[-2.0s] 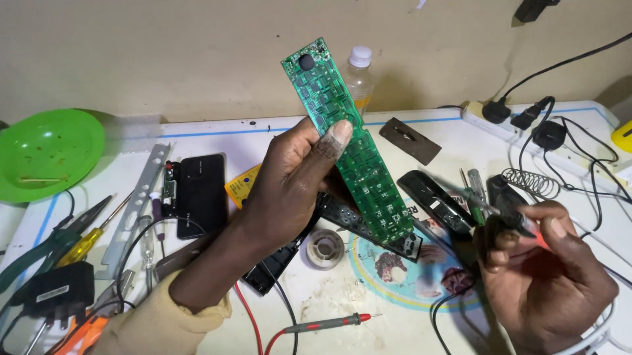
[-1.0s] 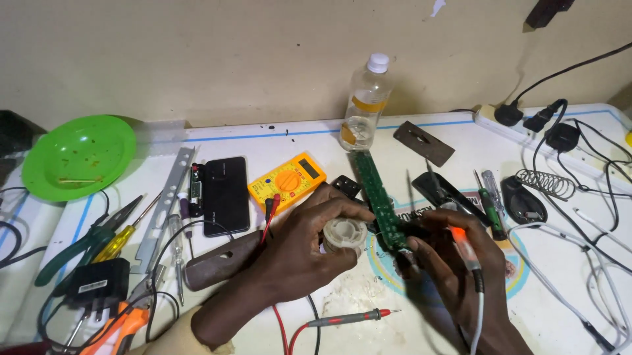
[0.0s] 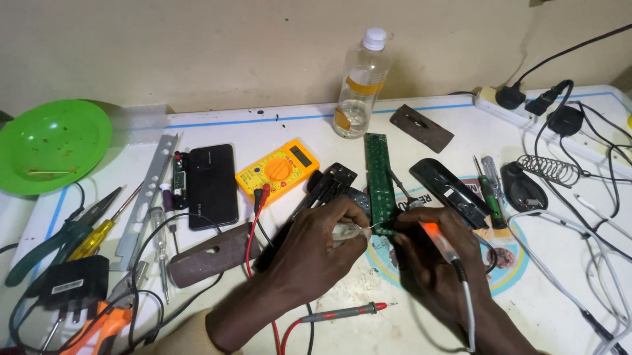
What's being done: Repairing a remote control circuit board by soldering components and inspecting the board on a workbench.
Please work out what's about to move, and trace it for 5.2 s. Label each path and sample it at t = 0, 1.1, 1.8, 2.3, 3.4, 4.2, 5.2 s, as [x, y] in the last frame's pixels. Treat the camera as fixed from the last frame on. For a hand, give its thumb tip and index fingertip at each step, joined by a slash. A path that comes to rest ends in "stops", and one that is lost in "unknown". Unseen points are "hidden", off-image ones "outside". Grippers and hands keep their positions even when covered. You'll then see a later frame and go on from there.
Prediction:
soldering iron with glowing handle: [426, 221] [483, 230] [480, 230] [480, 230] [482, 231] [492, 229] [487, 230]
spool of solder wire: [348, 233] [361, 231] [362, 232] [363, 233] [363, 233] [373, 238] [373, 237]
left hand: [362, 234]/[362, 237] [368, 237]/[374, 230] [366, 237]/[375, 227] [367, 239]/[376, 228] [368, 240]/[376, 226] [378, 243]/[385, 228] [375, 244]/[387, 217]
right hand: [402, 232]/[401, 221] [492, 223]/[484, 222] [485, 223]/[481, 222] [484, 223]/[480, 222] [487, 227]/[481, 223] [501, 221]/[495, 224] [493, 224]/[485, 223]

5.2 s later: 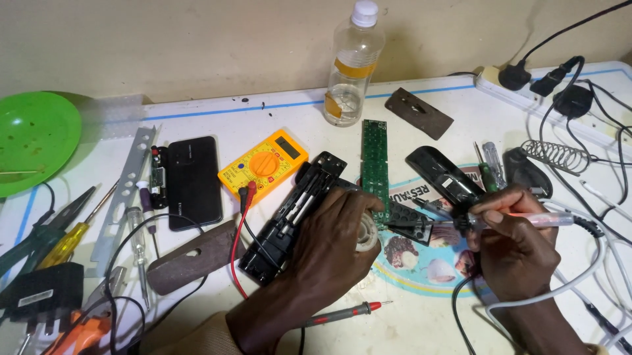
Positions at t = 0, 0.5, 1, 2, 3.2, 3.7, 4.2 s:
long green and brown circuit board: [374, 173] [374, 173] [374, 173] [374, 173] [389, 168] [370, 110] [378, 105]
soldering iron with glowing handle: [487, 223] [485, 222] [488, 223] [486, 224] [520, 205] [516, 216] [504, 215]
spool of solder wire: [365, 233] [364, 232] [364, 233] [366, 234] [354, 281] stops
left hand: [368, 240]/[379, 212] [367, 241]/[378, 212] [368, 240]/[378, 212] [369, 243]/[380, 215] [387, 175]/[374, 139] [370, 136]/[361, 121] [379, 136]/[370, 119]
right hand: [494, 216]/[485, 215] [492, 215]/[484, 214] [496, 218]/[487, 215] [494, 218]/[482, 213] [536, 204]/[524, 197] [532, 220]/[512, 204] [520, 219]/[502, 200]

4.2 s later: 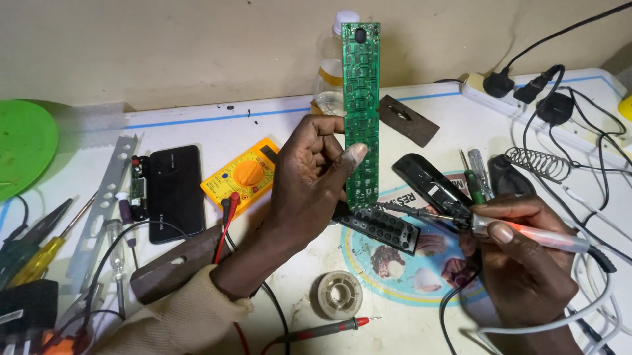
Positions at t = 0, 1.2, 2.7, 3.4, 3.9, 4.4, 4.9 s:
long green and brown circuit board: [361, 116] [354, 107] [348, 146] [336, 135] [332, 131] stops
soldering iron with glowing handle: [488, 227] [496, 225] [571, 197] [568, 220] [534, 241] [525, 240] [529, 238]
left hand: [361, 148]/[353, 131] [359, 144]/[344, 127] [365, 160]/[368, 147] [351, 141]/[341, 149] [346, 136]/[344, 140] [345, 134]/[347, 134] [345, 135]/[347, 134]
right hand: [503, 232]/[486, 212] [512, 229]/[494, 212] [495, 219]/[543, 178] [562, 216]/[553, 200] [540, 250]/[537, 221] [527, 247]/[528, 221] [547, 244]/[539, 219]

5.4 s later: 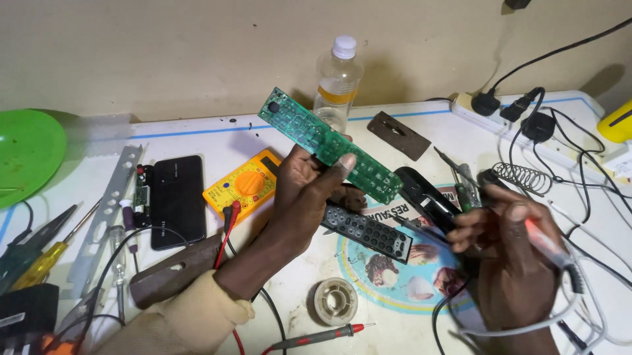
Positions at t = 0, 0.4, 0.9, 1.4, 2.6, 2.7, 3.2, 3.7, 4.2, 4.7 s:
long green and brown circuit board: [331, 147] [356, 190] [360, 195] [383, 193] [333, 183] [326, 188] [310, 214] [325, 222] [331, 247] [335, 259]
soldering iron with glowing handle: [510, 212] [480, 212] [491, 214] [500, 204] [554, 205] stops
small metal battery spring: hidden hidden hidden hidden hidden hidden hidden [389, 223] [407, 206] [405, 212]
left hand: [353, 161]/[341, 151] [396, 218]/[394, 182] [392, 210]/[392, 189] [358, 160]/[399, 184] [343, 212]/[323, 145] [344, 215]/[334, 149] [339, 195]/[340, 176] [338, 194]/[362, 188] [360, 219]/[379, 202] [370, 237]/[393, 209]
right hand: [510, 210]/[487, 192] [434, 235]/[467, 196] [432, 241]/[484, 198] [456, 222]/[491, 186] unknown

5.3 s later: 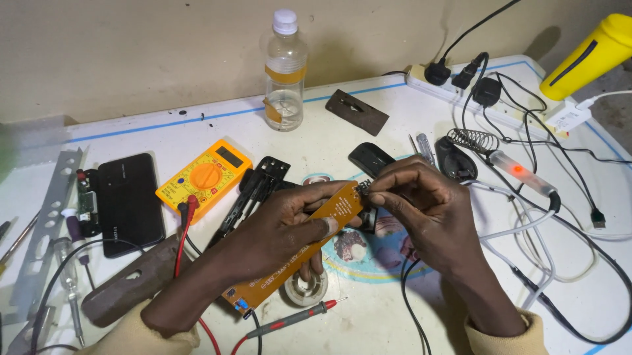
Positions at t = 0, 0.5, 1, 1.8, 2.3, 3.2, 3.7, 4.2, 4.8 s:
long green and brown circuit board: [295, 248] [295, 251] [297, 252] [304, 256] [303, 259] [295, 254] [290, 267] [291, 273] [294, 281]
small metal battery spring: [363, 188] [364, 192] [364, 189] [368, 189] [368, 191] [363, 195] [360, 199] [362, 208] [356, 214]
left hand: [332, 222]/[357, 187] [333, 226]/[363, 189] [334, 229]/[365, 189] [339, 229]/[367, 183] [342, 230]/[371, 185] [328, 231]/[365, 200] [348, 208]/[353, 210] [354, 212]/[351, 217] [348, 236]/[335, 224]
right hand: [374, 197]/[376, 191] [370, 203]/[369, 199] [371, 202]/[370, 200] [372, 201]/[372, 197] [385, 204]/[371, 199] [363, 205]/[376, 195] [370, 204]/[372, 194] [377, 211]/[373, 204] [369, 216]/[365, 212]

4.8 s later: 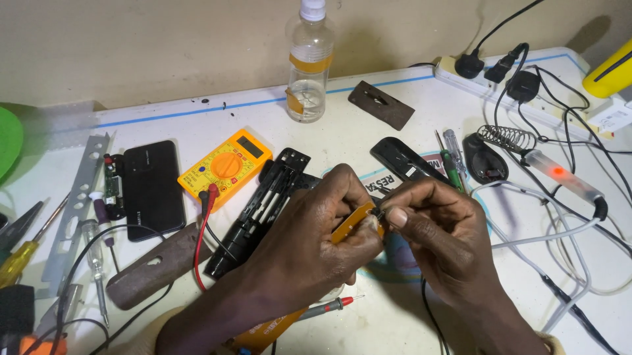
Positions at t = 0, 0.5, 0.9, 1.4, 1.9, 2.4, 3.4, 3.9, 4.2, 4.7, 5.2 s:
long green and brown circuit board: [314, 278] [312, 277] [315, 267] [344, 264] [357, 264] [371, 271] [385, 287] [396, 286] [384, 267] [430, 289] [434, 293]
small metal battery spring: [380, 212] [377, 211] [385, 193] hidden hidden hidden hidden hidden hidden [440, 210] [414, 220]
left hand: [373, 234]/[359, 222] [370, 227]/[352, 221] [365, 189]/[381, 203] [371, 203]/[373, 189] [382, 211]/[372, 196] [389, 219]/[371, 202] [411, 251]/[400, 245] [410, 256]/[398, 235] [403, 246]/[400, 241] [413, 240]/[421, 216] [389, 220]/[414, 212]
right hand: [394, 215]/[390, 210] [390, 216]/[386, 209] [398, 201]/[397, 194] [392, 205]/[380, 197] [402, 211]/[394, 206] [410, 212]/[410, 226] [438, 241]/[434, 256] [444, 241]/[438, 249] [432, 238]/[423, 246] [418, 241]/[398, 211] [418, 240]/[395, 278]

